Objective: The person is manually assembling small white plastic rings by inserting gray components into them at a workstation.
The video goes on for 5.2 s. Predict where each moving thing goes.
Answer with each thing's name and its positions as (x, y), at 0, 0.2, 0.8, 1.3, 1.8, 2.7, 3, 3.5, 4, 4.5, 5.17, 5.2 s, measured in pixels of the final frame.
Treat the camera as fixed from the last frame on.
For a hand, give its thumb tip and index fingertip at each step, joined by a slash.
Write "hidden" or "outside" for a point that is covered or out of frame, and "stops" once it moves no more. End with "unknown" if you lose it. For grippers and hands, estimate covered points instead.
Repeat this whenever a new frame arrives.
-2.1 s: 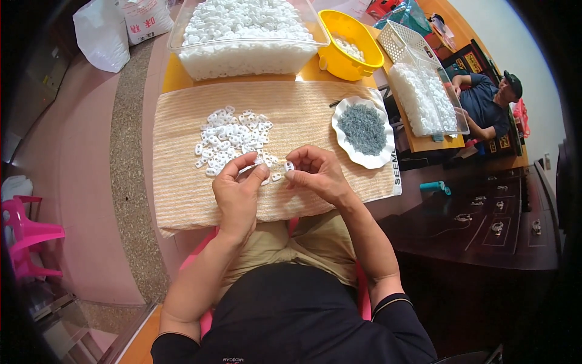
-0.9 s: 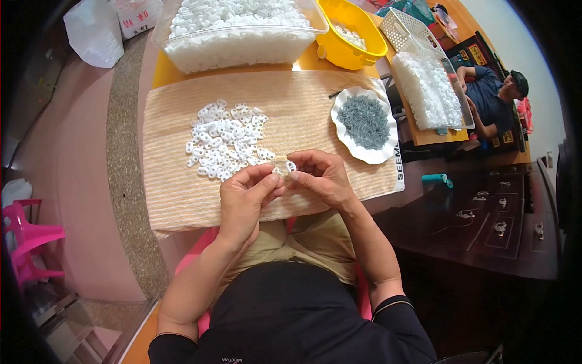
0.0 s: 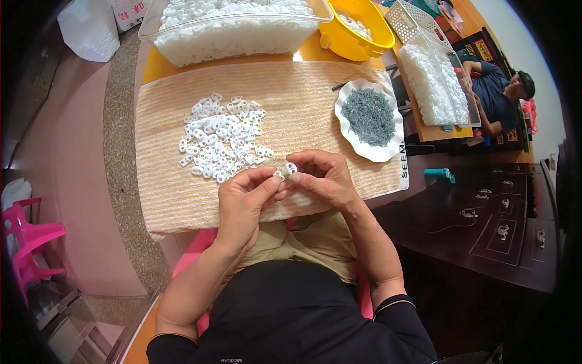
white oval plastic ring: (291, 168) (292, 169) (292, 169) (289, 172) (288, 174) (291, 179) (293, 182) (294, 189) (293, 195) (293, 196) (303, 195) (303, 194)
small white plastic insert: (278, 175) (279, 176) (280, 176) (281, 176) (281, 176) (285, 180) (286, 182) (287, 190) hidden hidden hidden hidden
left hand: (275, 179)/(273, 171) (275, 179)/(275, 171) (277, 180)/(279, 173) (277, 180)/(279, 172) (279, 180)/(280, 174) (283, 185)/(282, 177) (284, 186)/(284, 179) (287, 195)/(284, 184) (288, 199)/(283, 190) (289, 200)/(283, 196) (293, 198)/(289, 198) (291, 195)/(289, 195)
right hand: (294, 178)/(288, 160) (294, 179)/(289, 161) (294, 180)/(288, 162) (292, 182)/(286, 164) (292, 183)/(285, 166) (297, 187)/(287, 171) (297, 190)/(289, 173) (297, 199)/(291, 180) (295, 209)/(290, 187) (295, 211)/(290, 190) (299, 209)/(295, 194) (301, 207)/(296, 193)

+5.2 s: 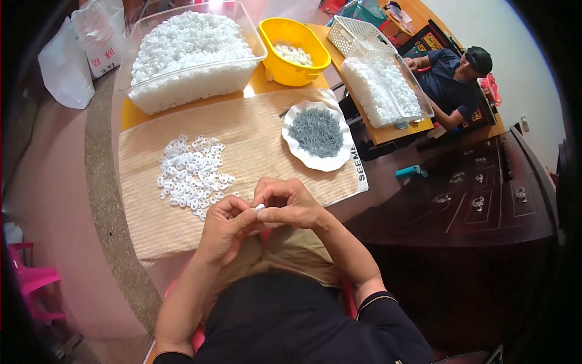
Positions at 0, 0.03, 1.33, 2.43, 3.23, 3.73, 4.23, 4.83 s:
left hand: (252, 211)/(250, 212) (250, 209)/(249, 210) (262, 205)/(263, 206) (257, 207)/(259, 196) (261, 210)/(260, 198) unknown
right hand: (259, 219)/(254, 208) (260, 218)/(255, 207) (236, 180)/(237, 172) (264, 197)/(261, 193) (299, 161)/(304, 154) (296, 157)/(299, 152) (287, 165)/(287, 164) (264, 197)/(261, 195)

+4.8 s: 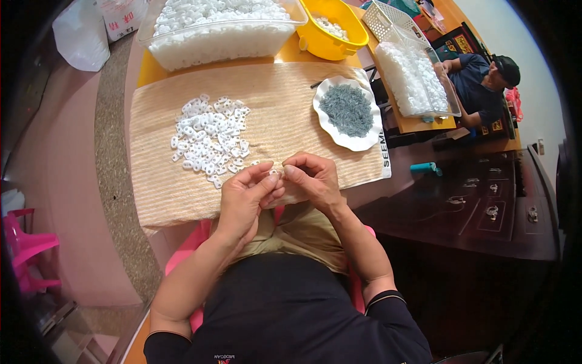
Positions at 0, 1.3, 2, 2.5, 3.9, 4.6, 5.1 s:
right hand: (287, 170)/(284, 167) (285, 174)/(284, 174) (286, 177)/(286, 179) (287, 179)/(285, 183) (295, 160)/(289, 155) (244, 113)/(241, 106) (220, 120)/(218, 116)

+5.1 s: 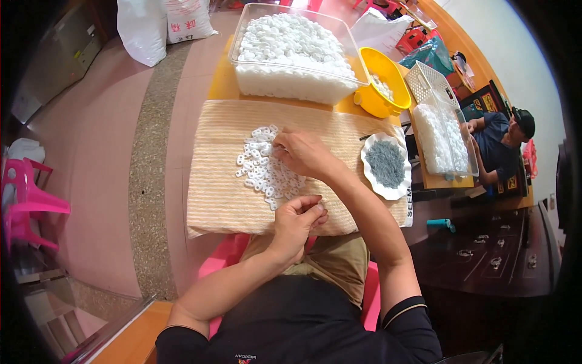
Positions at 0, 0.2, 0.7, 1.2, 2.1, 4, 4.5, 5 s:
small white plastic insert: (321, 205) (321, 204) (320, 201) (315, 200) (310, 192) hidden (314, 199) (315, 199)
white oval plastic ring: hidden hidden (312, 153) (332, 175) (317, 195) (325, 195) stops
left hand: (322, 205)/(321, 198) (322, 205)/(321, 198) (319, 204)/(319, 198) (314, 202)/(313, 196) (308, 197)/(307, 190) unknown
right hand: (282, 151)/(280, 147) (281, 151)/(280, 149) (315, 151)/(312, 150) (336, 176)/(334, 167) (321, 200)/(316, 190) (326, 202)/(323, 189) stops

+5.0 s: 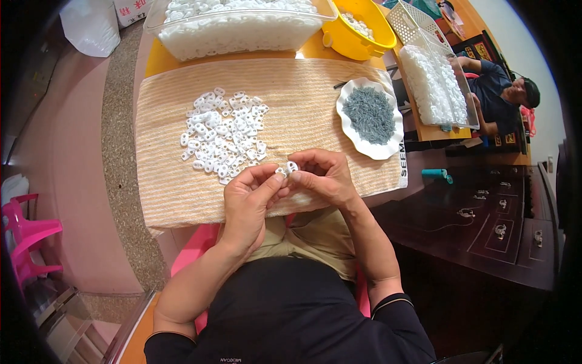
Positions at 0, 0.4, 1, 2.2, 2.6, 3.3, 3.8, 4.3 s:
white oval plastic ring: (292, 167) (289, 170) (289, 170) (298, 182) (301, 190) (298, 180) (384, 30) hidden
left hand: (277, 175)/(277, 168) (280, 177)/(280, 169) (280, 177)/(280, 170) (292, 186)/(287, 181) (296, 192)/(293, 190) (290, 182)/(289, 182) (292, 179)/(292, 180) (296, 181)/(296, 182)
right hand: (295, 177)/(289, 160) (292, 179)/(287, 163) (293, 179)/(286, 163) (303, 189)/(294, 174) (306, 201)/(296, 183) (300, 186)/(292, 175) (387, 36)/(385, 35) (272, 124)/(270, 116)

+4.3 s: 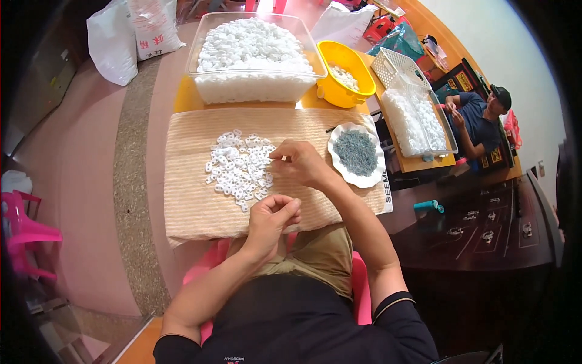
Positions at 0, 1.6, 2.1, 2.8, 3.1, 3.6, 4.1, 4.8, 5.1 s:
small white plastic insert: hidden (294, 196) (298, 201) (284, 198) stops
left hand: (296, 203)/(297, 204) (289, 195)/(287, 191) (298, 205)/(296, 196) (288, 201)/(282, 194) stops
right hand: (277, 161)/(275, 154) (297, 195)/(291, 192) (299, 190)/(297, 186) (282, 175)/(279, 173) (282, 178)/(280, 175) (289, 197)/(284, 185) (341, 178)/(340, 173) (355, 161)/(355, 157) (355, 161)/(356, 159)

